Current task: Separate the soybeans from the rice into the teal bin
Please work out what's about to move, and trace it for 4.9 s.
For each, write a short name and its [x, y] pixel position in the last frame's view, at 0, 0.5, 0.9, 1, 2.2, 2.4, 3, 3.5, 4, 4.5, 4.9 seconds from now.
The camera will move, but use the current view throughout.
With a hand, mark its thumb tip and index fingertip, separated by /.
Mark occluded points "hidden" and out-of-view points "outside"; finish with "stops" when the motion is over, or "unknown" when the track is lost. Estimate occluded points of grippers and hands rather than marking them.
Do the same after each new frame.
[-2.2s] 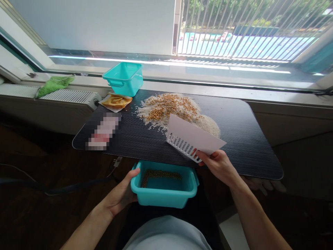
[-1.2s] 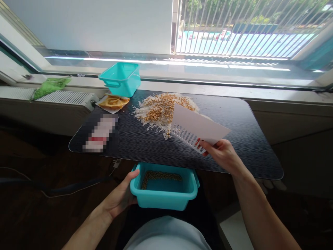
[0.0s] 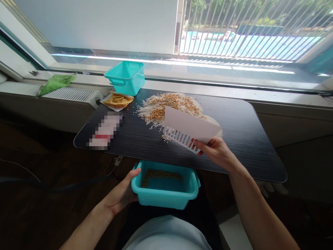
teal plastic bin: [165, 185] [161, 184] [152, 181] [150, 181] [164, 187] [164, 186] [162, 185] [163, 186] stops
white slotted plastic scraper: [188, 129] [181, 129] [163, 135] [158, 138] [189, 136] [188, 137] [179, 143] [193, 125] [199, 129] [199, 135] [192, 134]
left hand: [141, 167]/[149, 168] [136, 166]/[145, 167] [129, 166]/[137, 166] [127, 167]/[135, 166] [139, 168]/[148, 169] [139, 167]/[148, 169] [137, 167]/[147, 168] [139, 167]/[148, 168] stops
right hand: [192, 142]/[192, 147] [186, 141]/[186, 147] [173, 147]/[171, 151] [170, 150]/[168, 153] [195, 148]/[194, 152] [195, 149]/[193, 153] [188, 155]/[189, 160] [199, 137]/[198, 140] [205, 140]/[206, 145] [205, 146]/[204, 149] [199, 145]/[200, 149]

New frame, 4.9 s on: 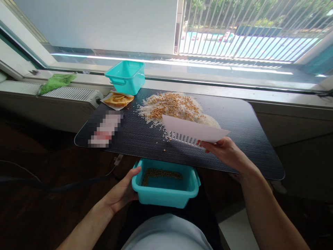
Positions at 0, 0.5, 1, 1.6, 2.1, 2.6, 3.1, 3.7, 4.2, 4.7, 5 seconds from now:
white slotted plastic scraper: [192, 132] [187, 145] [171, 144] [208, 124] [202, 126] [206, 141] [176, 157] [181, 135] [213, 127] [198, 126] [204, 129]
right hand: [199, 143]/[200, 147] [196, 155]/[193, 155] [180, 156]/[175, 153] [210, 137]/[209, 139] [209, 138]/[207, 140] [212, 153]/[208, 150] [189, 168]/[181, 166] [193, 151]/[185, 143] [216, 138]/[212, 138] [203, 137]/[201, 139] [207, 142]/[205, 145]

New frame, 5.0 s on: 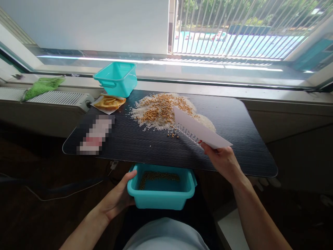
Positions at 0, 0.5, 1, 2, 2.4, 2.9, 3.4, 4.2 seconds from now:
white slotted plastic scraper: [198, 130] [205, 151] [191, 155] [178, 157] [184, 155] [199, 126] [196, 127] [176, 154]
right hand: [201, 143]/[199, 146] [211, 163]/[206, 158] [200, 164]/[193, 157] [190, 163]/[183, 158] [194, 162]/[187, 157] [201, 138]/[199, 139] [200, 140]/[198, 140] [188, 160]/[182, 158]

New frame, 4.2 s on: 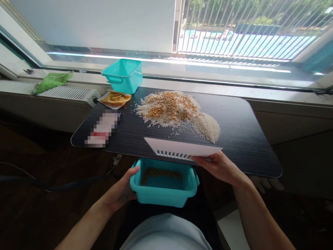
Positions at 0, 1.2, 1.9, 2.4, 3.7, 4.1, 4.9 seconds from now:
white slotted plastic scraper: [180, 151] [200, 123] [196, 125] [194, 124] [185, 138] [200, 124] [191, 126]
right hand: [192, 157]/[185, 155] [201, 136]/[198, 138] [199, 138]/[197, 140] [198, 137]/[195, 139] [193, 149]/[189, 146] [204, 137]/[204, 140] [197, 137]/[194, 135]

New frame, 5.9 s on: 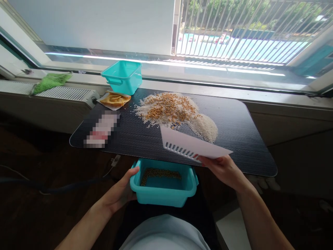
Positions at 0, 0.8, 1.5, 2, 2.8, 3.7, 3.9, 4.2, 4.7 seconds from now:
teal plastic bin: [164, 183] [163, 183] [159, 181] [158, 179] [164, 178] [176, 182] stops
white slotted plastic scraper: [190, 146] [187, 128] [176, 152] [170, 146] [173, 150] [202, 128] [202, 124] [200, 122] [203, 124]
left hand: [140, 165]/[148, 166] [139, 165]/[147, 166] [136, 165]/[146, 165] [139, 165]/[148, 163] [147, 163]/[154, 164] [157, 161]/[163, 165] stops
right hand: [199, 158]/[193, 154] [195, 139]/[193, 141] [186, 161]/[180, 157] [180, 159]/[176, 159] [185, 163]/[180, 165] [209, 139]/[206, 138] [205, 134]/[204, 133] [203, 131]/[203, 131] [206, 134]/[204, 132]

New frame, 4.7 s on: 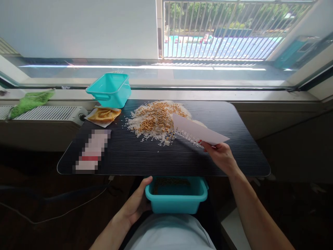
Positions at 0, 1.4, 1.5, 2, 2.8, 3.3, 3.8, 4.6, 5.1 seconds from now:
white slotted plastic scraper: [196, 132] [193, 140] [195, 139] [199, 147] [179, 154] [192, 137] [185, 132] [184, 142] [184, 143]
left hand: [152, 175]/[160, 176] [151, 176]/[159, 176] [151, 176]/[159, 176] [151, 176]/[159, 176] [147, 178]/[156, 177] [146, 177]/[154, 176] stops
right hand: [200, 142]/[199, 139] [199, 149]/[196, 148] [200, 149]/[198, 149] [204, 158]/[201, 156] [188, 162]/[185, 159] [194, 150]/[193, 151] [190, 143]/[188, 144] [192, 152]/[190, 152] [191, 153]/[190, 155]

